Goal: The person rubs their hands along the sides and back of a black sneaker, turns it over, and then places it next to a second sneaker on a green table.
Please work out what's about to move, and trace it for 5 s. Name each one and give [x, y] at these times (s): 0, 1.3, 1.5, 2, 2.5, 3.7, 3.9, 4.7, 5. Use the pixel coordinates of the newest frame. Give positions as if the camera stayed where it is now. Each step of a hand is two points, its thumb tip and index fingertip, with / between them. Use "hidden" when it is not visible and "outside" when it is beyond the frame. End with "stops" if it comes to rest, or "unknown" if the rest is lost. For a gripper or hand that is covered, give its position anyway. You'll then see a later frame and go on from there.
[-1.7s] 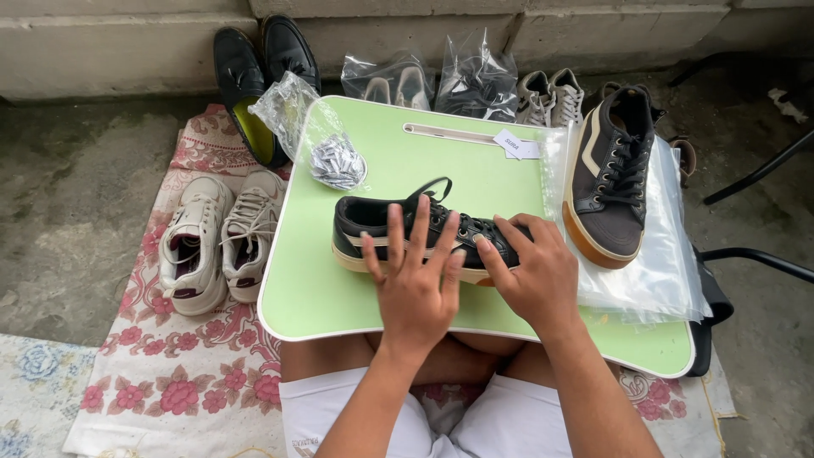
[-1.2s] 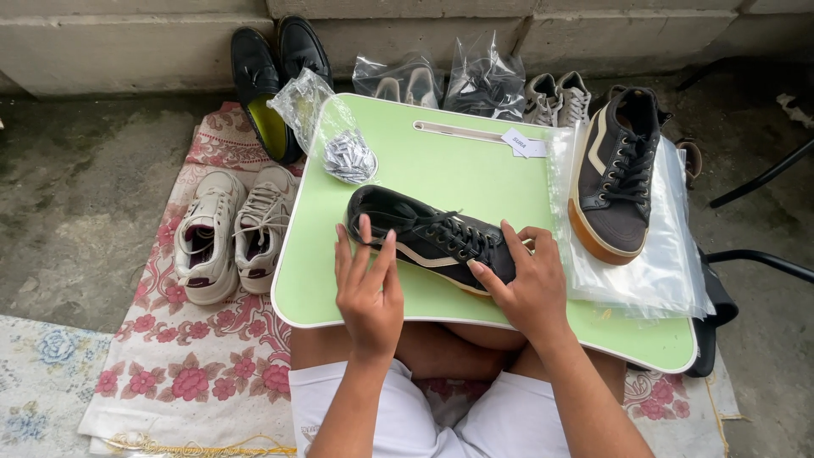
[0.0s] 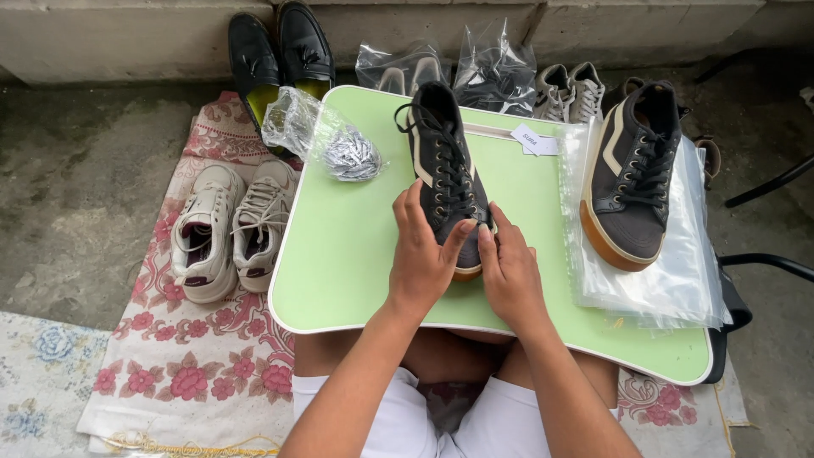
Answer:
left hand: [472, 221]/[420, 178] [468, 247]/[427, 181] [453, 228]/[417, 169] [448, 225]/[439, 180] [458, 208]/[438, 169] [451, 213]/[438, 176] [454, 219]/[437, 175] [458, 226]/[433, 181] [466, 234]/[433, 179]
right hand: [483, 230]/[492, 206] [473, 244]/[493, 208] [494, 236]/[493, 215] [469, 246]/[491, 213] [477, 215]/[492, 190] [467, 218]/[488, 192] [468, 216]/[490, 190] [465, 225]/[484, 190] [464, 236]/[483, 188]

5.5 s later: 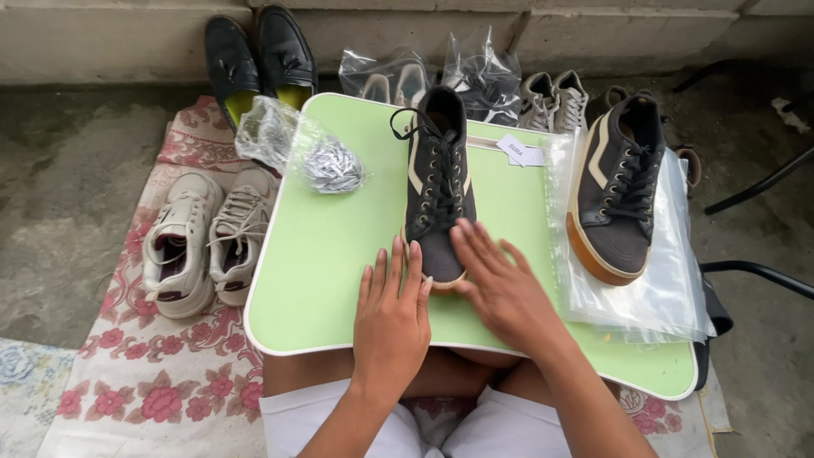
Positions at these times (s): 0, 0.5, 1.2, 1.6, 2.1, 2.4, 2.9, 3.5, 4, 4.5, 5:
black sneaker with cream stripe: [440, 187] [439, 185] [454, 167] [451, 178] [427, 192] [445, 192] [441, 200] [451, 206] [425, 218] [435, 202] [433, 202]
left hand: [428, 286]/[417, 245] [447, 286]/[418, 224] [467, 229]/[422, 176] [474, 253]/[412, 199] [437, 248]/[395, 209] [458, 254]/[416, 207] [440, 163]/[411, 131] [467, 190]/[427, 136] [388, 139]/[385, 128] [302, 121]/[264, 101] [312, 120]/[288, 155]
right hand: [456, 284]/[454, 232] [443, 288]/[460, 228] [516, 227]/[506, 174] [503, 254]/[509, 199] [438, 254]/[459, 209] [455, 245]/[473, 211] [450, 170]/[465, 132] [436, 181]/[473, 139] [411, 206]/[437, 147] [461, 170]/[468, 149] [478, 162]/[467, 147]

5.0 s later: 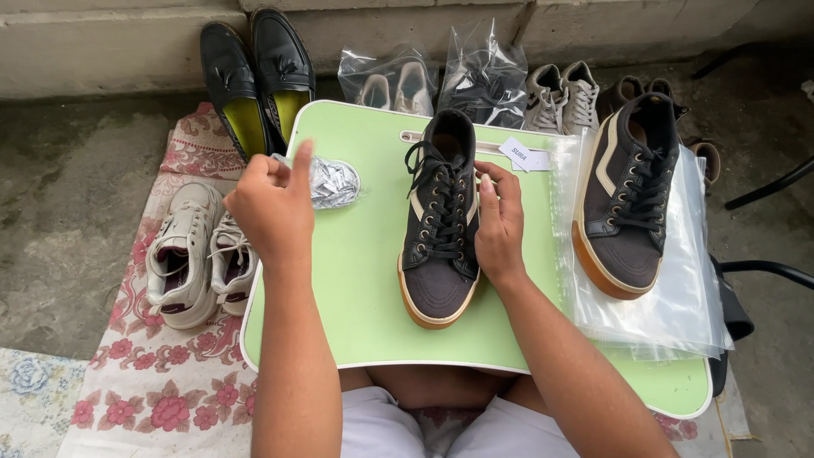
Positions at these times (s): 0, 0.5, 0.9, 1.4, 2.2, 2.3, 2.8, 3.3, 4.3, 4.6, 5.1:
black sneaker with cream stripe: [441, 219] [441, 222] [433, 224] [433, 224] [433, 224] [450, 219] [447, 220] [444, 221] [426, 227] [464, 218] [626, 230]
black sneaker with cream stripe: [627, 193] [627, 193] [627, 193] [627, 193] [627, 193] [628, 190] [624, 193] [524, 227] [519, 239] [519, 239] [513, 235]
left hand: [313, 142]/[290, 179] [286, 170]/[274, 161] [348, 184]/[322, 168] [295, 177]/[274, 190] [474, 214]/[443, 162] [496, 237]/[448, 157] [480, 238]/[444, 155] [463, 237]/[441, 159] [382, 177]/[398, 143] [394, 171]/[409, 129] [568, 209]/[535, 157]
right hand: [488, 180]/[476, 163] [488, 180]/[475, 165] [398, 193]/[396, 181] [327, 173]/[320, 174] [570, 207]/[681, 148] [568, 219]/[682, 149] [573, 228]/[693, 143] [491, 258]/[559, 188] [405, 190]/[471, 140] [458, 185]/[522, 121] [636, 189]/[705, 129]

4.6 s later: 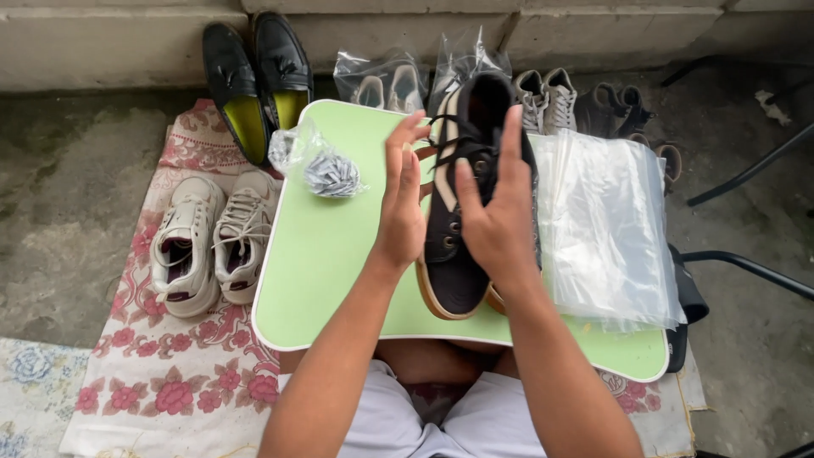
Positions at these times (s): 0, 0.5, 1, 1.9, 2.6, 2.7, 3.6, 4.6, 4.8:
black sneaker with cream stripe: [466, 197] [608, 208] [575, 213] [492, 215] [500, 219] [503, 220] [501, 216] [519, 184] [521, 169]
black sneaker with cream stripe: [529, 204] [506, 217] [474, 203] [434, 211] [441, 219] [441, 220] [438, 214] [443, 182] [445, 171]
left hand: [404, 151]/[415, 115] [556, 193]/[526, 147] [490, 191]/[490, 140] [444, 259]/[387, 212] [470, 324]/[395, 229] [468, 322]/[419, 228] [453, 264]/[411, 218] [472, 228]/[420, 194] [451, 196]/[428, 176]
right hand: [460, 166]/[519, 109] [616, 171]/[674, 118] [573, 181]/[609, 131] [483, 286]/[521, 227] [486, 315]/[527, 239] [525, 281]/[536, 232] [493, 303]/[517, 230] [538, 231]/[549, 195] [570, 196]/[556, 167]

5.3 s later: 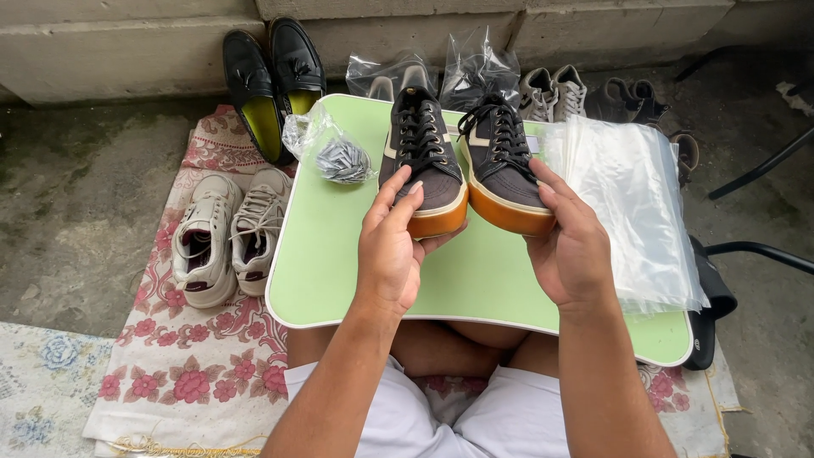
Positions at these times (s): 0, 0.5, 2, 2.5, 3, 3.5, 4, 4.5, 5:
black sneaker with cream stripe: [505, 163] [490, 194] [489, 160] [492, 168] [482, 170] stops
black sneaker with cream stripe: [421, 162] [424, 189] [433, 161] [442, 164] [433, 167] [430, 168] [430, 170] stops
left hand: [420, 186]/[409, 169] [443, 240]/[400, 201] [444, 162]/[433, 122] [467, 179]/[440, 125] [453, 179]/[433, 132] [449, 177]/[423, 125] [456, 179]/[426, 125] [458, 171]/[427, 124] [443, 164]/[433, 117]
right hand: [547, 191]/[536, 165] [483, 249]/[521, 197] [483, 168]/[500, 117] [489, 169]/[500, 128] [481, 181]/[495, 131] [487, 183]/[498, 132] [490, 180]/[494, 131] [487, 178]/[496, 128] [478, 179]/[493, 133]

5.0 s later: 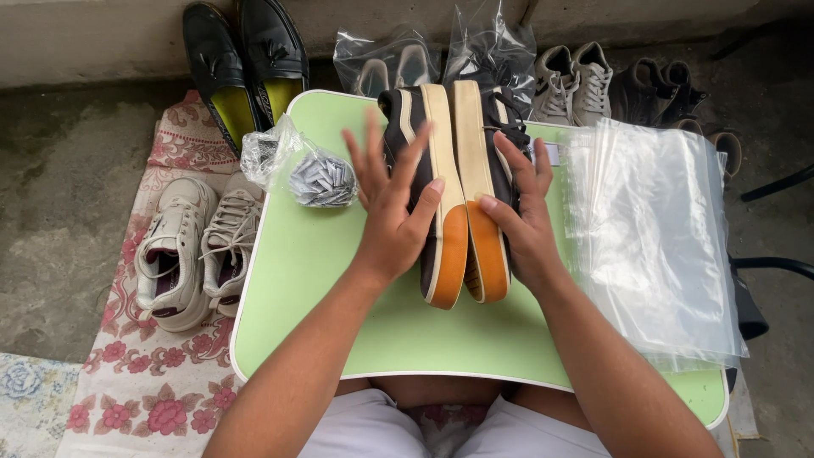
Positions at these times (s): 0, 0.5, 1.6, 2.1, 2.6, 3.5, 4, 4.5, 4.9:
black sneaker with cream stripe: [487, 188] [482, 187] [495, 207] [479, 187] [488, 221] [499, 211] [512, 190] [493, 210] [491, 233]
black sneaker with cream stripe: [429, 191] [430, 186] [424, 198] [406, 183] [410, 215] [403, 210] [406, 187] [405, 211] [403, 218]
left hand: [440, 180]/[428, 121] [440, 116]/[448, 94] [462, 217]/[421, 147] [441, 225]/[443, 186] [434, 287]/[387, 237] [445, 288]/[367, 241] [434, 234]/[399, 187] [436, 294]/[400, 254] [450, 291]/[408, 239]
right hand: [483, 198]/[503, 138] [463, 126]/[463, 88] [498, 212]/[521, 163] [462, 227]/[460, 191] [477, 300]/[519, 243] [518, 277]/[531, 238] [590, 241]/[560, 200] [530, 260]/[515, 245] [505, 288]/[522, 244]

